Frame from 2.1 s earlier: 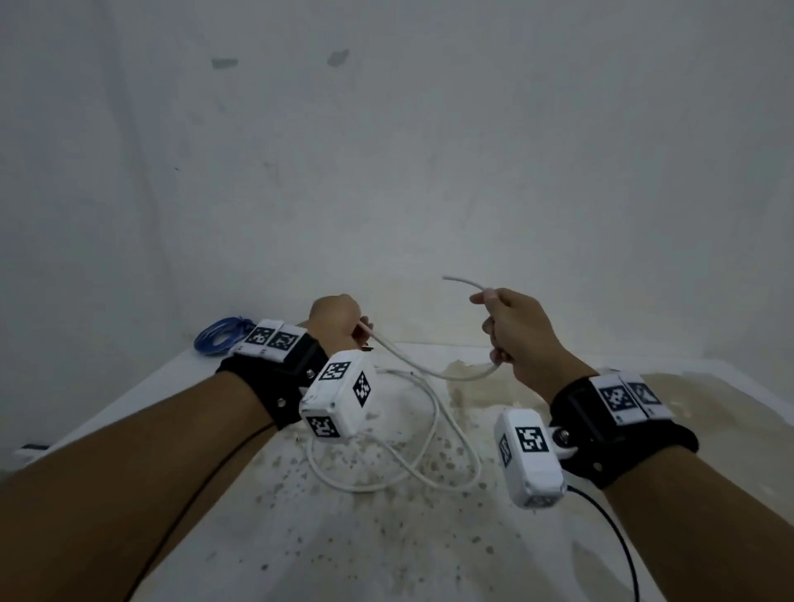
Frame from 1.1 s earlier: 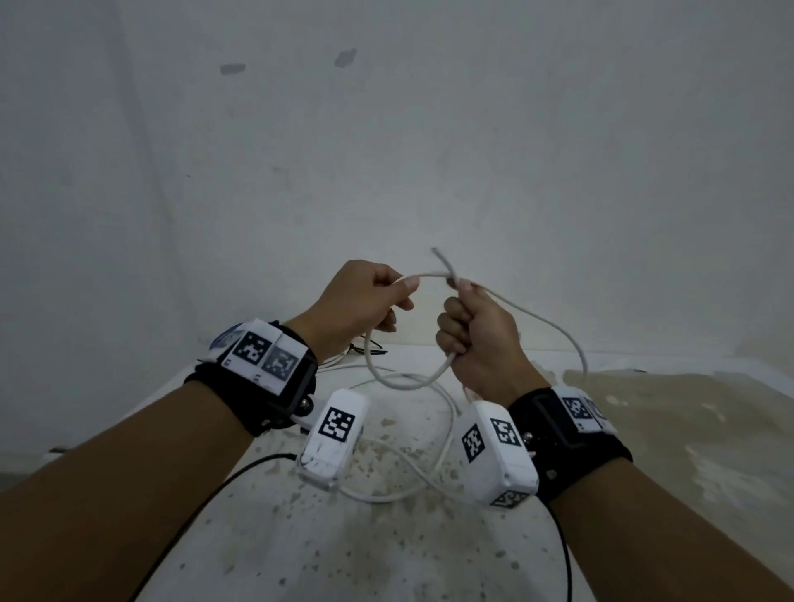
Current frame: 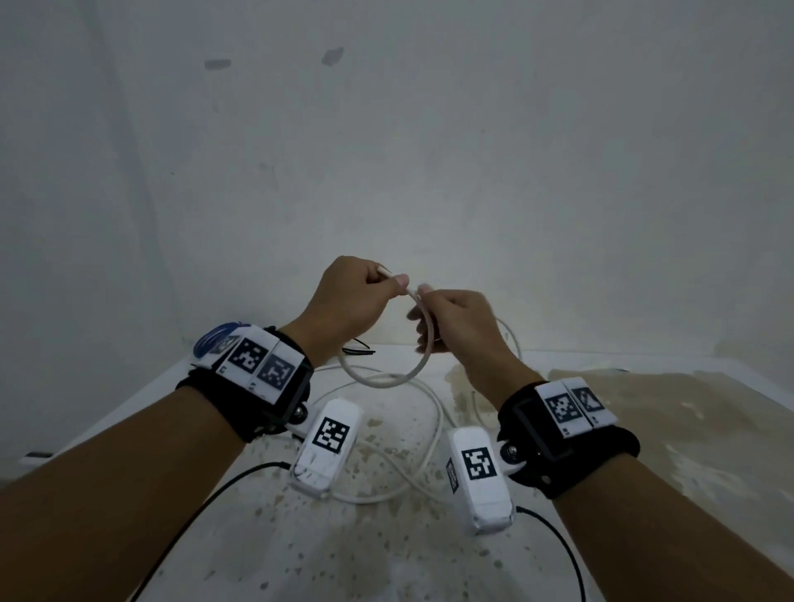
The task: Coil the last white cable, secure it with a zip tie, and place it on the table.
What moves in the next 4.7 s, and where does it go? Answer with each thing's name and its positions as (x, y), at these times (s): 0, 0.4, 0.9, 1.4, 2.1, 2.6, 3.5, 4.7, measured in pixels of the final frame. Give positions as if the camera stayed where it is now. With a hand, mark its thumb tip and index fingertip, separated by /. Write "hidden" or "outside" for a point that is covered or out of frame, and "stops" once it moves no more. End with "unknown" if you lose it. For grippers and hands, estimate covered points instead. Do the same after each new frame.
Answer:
white cable: (387, 382) (386, 384) (426, 301) (483, 290) (443, 329) (416, 322) (391, 330) (401, 345)
left hand: (408, 273)/(402, 298) (410, 271)/(403, 295) (356, 291)/(361, 328) (454, 303)/(468, 301) (400, 301)/(405, 294) (376, 298)/(391, 297) (386, 275)/(399, 279) (400, 286)/(408, 305)
right hand: (427, 282)/(417, 315) (404, 280)/(404, 313) (463, 229)/(457, 252) (528, 237)/(513, 256) (477, 279)/(463, 299) (451, 280)/(443, 299) (427, 295)/(422, 319) (433, 306)/(430, 331)

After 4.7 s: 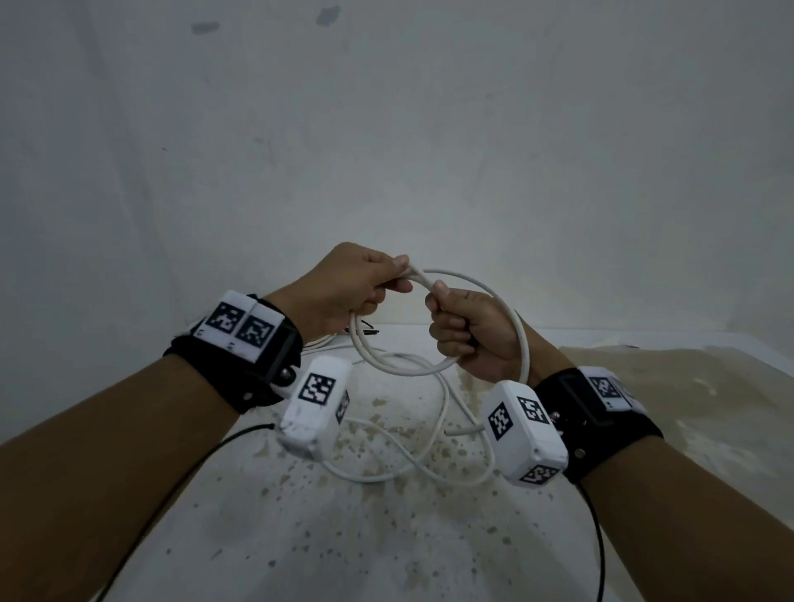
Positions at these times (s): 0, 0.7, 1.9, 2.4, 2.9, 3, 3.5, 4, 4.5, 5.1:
white cable: (404, 323) (406, 320) (437, 267) (422, 281) (428, 279) (425, 280) (416, 288) (422, 295) (431, 299) (431, 307)
left hand: (402, 261)/(411, 281) (421, 247)/(424, 274) (395, 285)/(408, 301) (380, 278)/(396, 272) (377, 282)/(401, 286) (374, 283)/(399, 293) (364, 265)/(386, 266) (380, 271)/(397, 288) (386, 272)/(407, 280) (397, 281)/(415, 267)
right hand: (438, 281)/(435, 308) (478, 247)/(408, 296) (492, 251)/(473, 264) (467, 261)/(455, 276) (476, 265)/(459, 278) (471, 267)/(456, 279) (455, 265)/(445, 282) (449, 266)/(441, 284) (451, 267)/(448, 284) (450, 261)/(447, 279)

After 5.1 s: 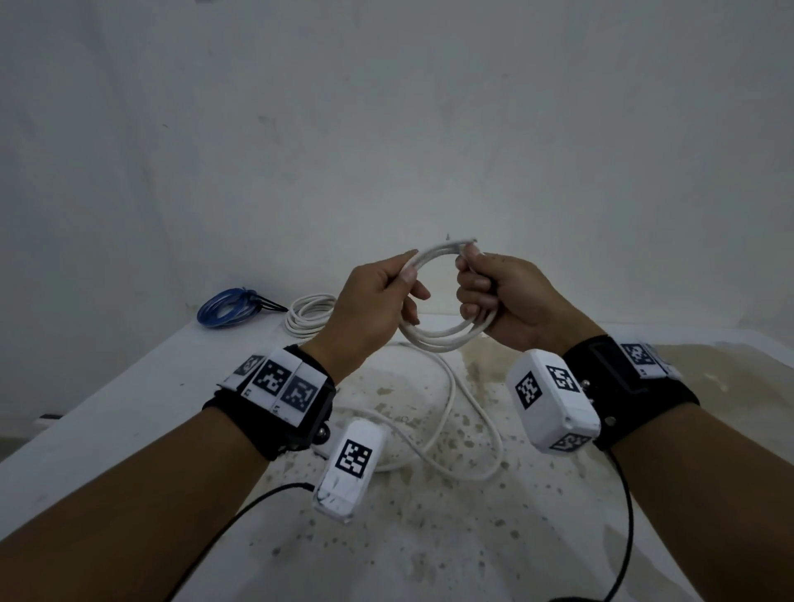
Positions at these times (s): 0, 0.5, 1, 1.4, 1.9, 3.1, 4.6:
white cable: (444, 295) (438, 305) (431, 314) (424, 321) (416, 321) (432, 313) (433, 324)
left hand: (409, 267)/(428, 253) (410, 263)/(417, 249) (418, 267)/(431, 258) (417, 270)/(439, 261) (430, 256)/(431, 272) (417, 255)/(432, 252) (423, 266)/(431, 251)
right hand: (466, 247)/(462, 266) (459, 261)/(458, 279) (461, 250)/(454, 294) (445, 256)/(449, 300) (442, 271)/(432, 298) (450, 260)/(441, 282) (453, 268)/(451, 284)

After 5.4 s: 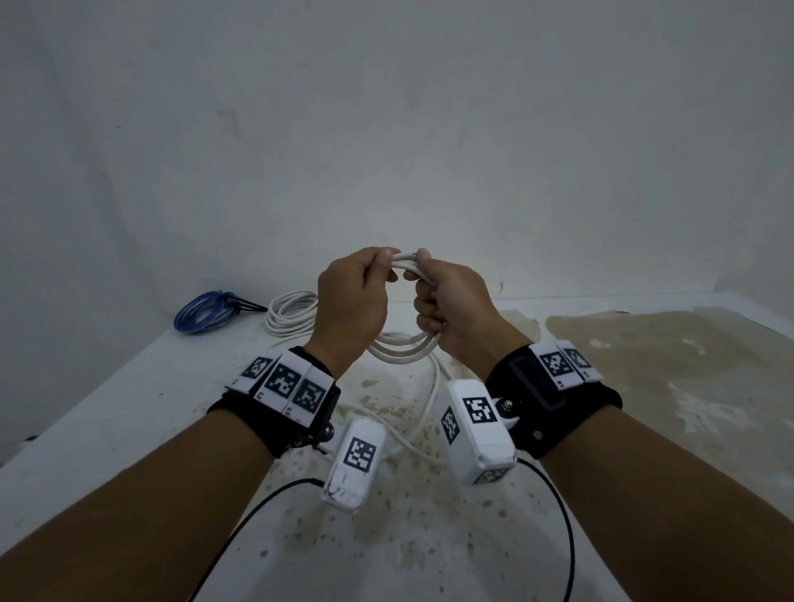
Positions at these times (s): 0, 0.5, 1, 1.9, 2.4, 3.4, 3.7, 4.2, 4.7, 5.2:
white cable: (402, 310) (407, 317) (483, 344) (647, 415) (640, 412) (397, 331) (399, 340) (405, 337) (401, 330) (396, 333)
black zip tie: hidden hidden outside outside (747, 471) (397, 276) (406, 295) (400, 302) (397, 283) (390, 297)
left hand: (384, 247)/(400, 252) (398, 260)/(413, 272) (486, 287)/(497, 297) (658, 346)/(663, 363) (642, 341)/(652, 360) (390, 283)/(400, 295) (397, 290)/(406, 293) (399, 293)/(410, 302) (393, 284)/(404, 290) (387, 293)/(397, 299)
right hand: (422, 252)/(408, 278) (421, 257)/(413, 286) (524, 274)/(492, 317) outside outside (402, 275)/(399, 270) (411, 283)/(408, 278) (412, 297)/(401, 281) (409, 261)/(404, 272) (399, 284)/(390, 284)

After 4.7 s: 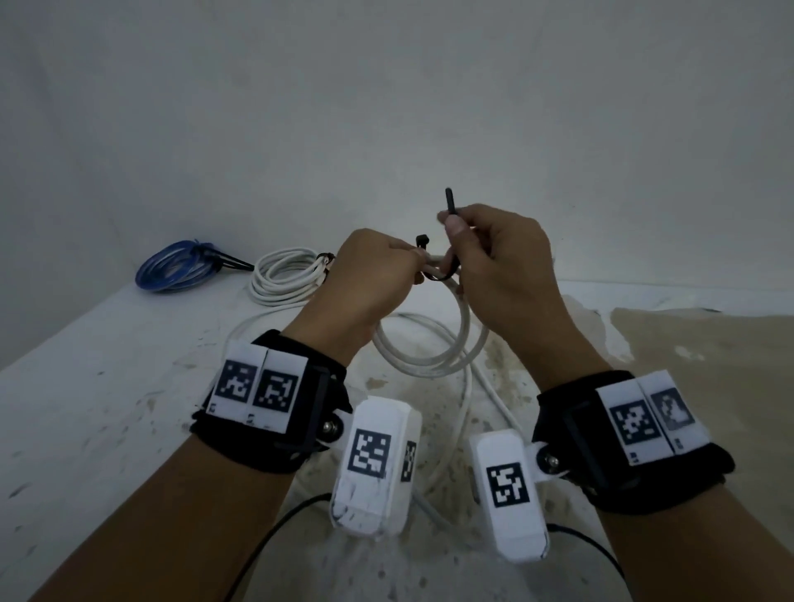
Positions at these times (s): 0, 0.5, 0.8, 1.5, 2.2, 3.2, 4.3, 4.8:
white cable: (428, 320) (421, 324) (421, 327) (430, 341) (472, 333) (487, 356) (466, 267) (442, 264)
black zip tie: (447, 254) (428, 279) (430, 277) (452, 290) (491, 231) (507, 258) (514, 242) (487, 251)
left hand: (422, 251)/(439, 262) (412, 264)/(427, 274) (420, 261)/(438, 278) (445, 271)/(454, 298) (459, 257)/(478, 280) (490, 285)/(495, 322) (405, 224)/(447, 244) (377, 217)/(417, 229)
right hand: (452, 218)/(442, 234) (432, 253)/(419, 250) (440, 253)/(428, 255) (451, 254)/(460, 274) (485, 211)/(486, 234) (496, 242)/(512, 265) (532, 202)/(488, 235) (512, 219)/(457, 242)

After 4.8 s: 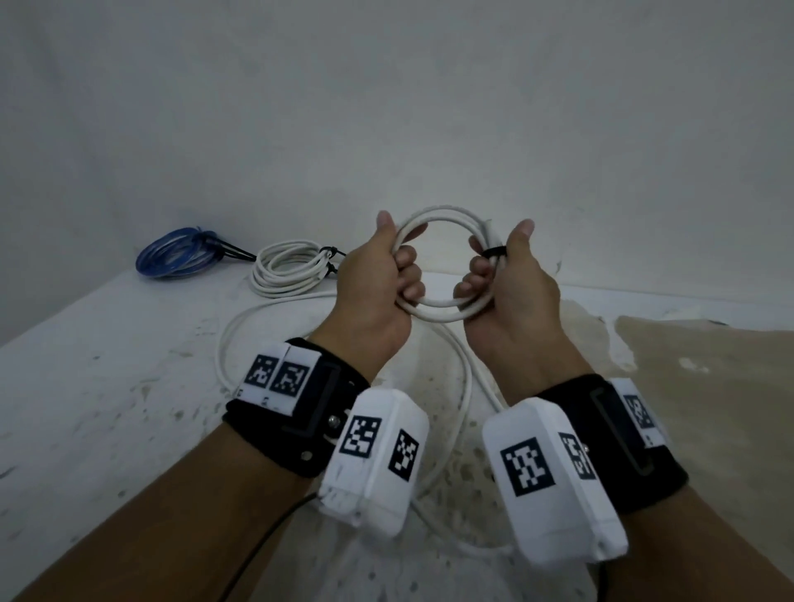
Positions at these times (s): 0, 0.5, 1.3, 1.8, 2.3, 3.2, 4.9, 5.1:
white cable: (448, 263) (369, 253) (261, 237) (282, 245) stops
black zip tie: (494, 252) (444, 249) hidden hidden (341, 248) stops
white cable: (454, 434) (454, 434) (454, 434) (454, 434) (316, 412) (420, 361) (619, 373) (553, 433)
left hand: (384, 212)/(424, 226) (313, 224)/(333, 236) (240, 240)/(247, 245) (237, 266)/(236, 266) (283, 335)/(278, 343) (282, 337)/(270, 322) unknown
right hand: (521, 220)/(464, 241) (407, 239)/(394, 254) (289, 228)/(283, 242) (326, 228)/(327, 235) (390, 299)/(417, 315) (587, 275)/(597, 316) (766, 170)/(701, 240) (754, 260)/(743, 305)

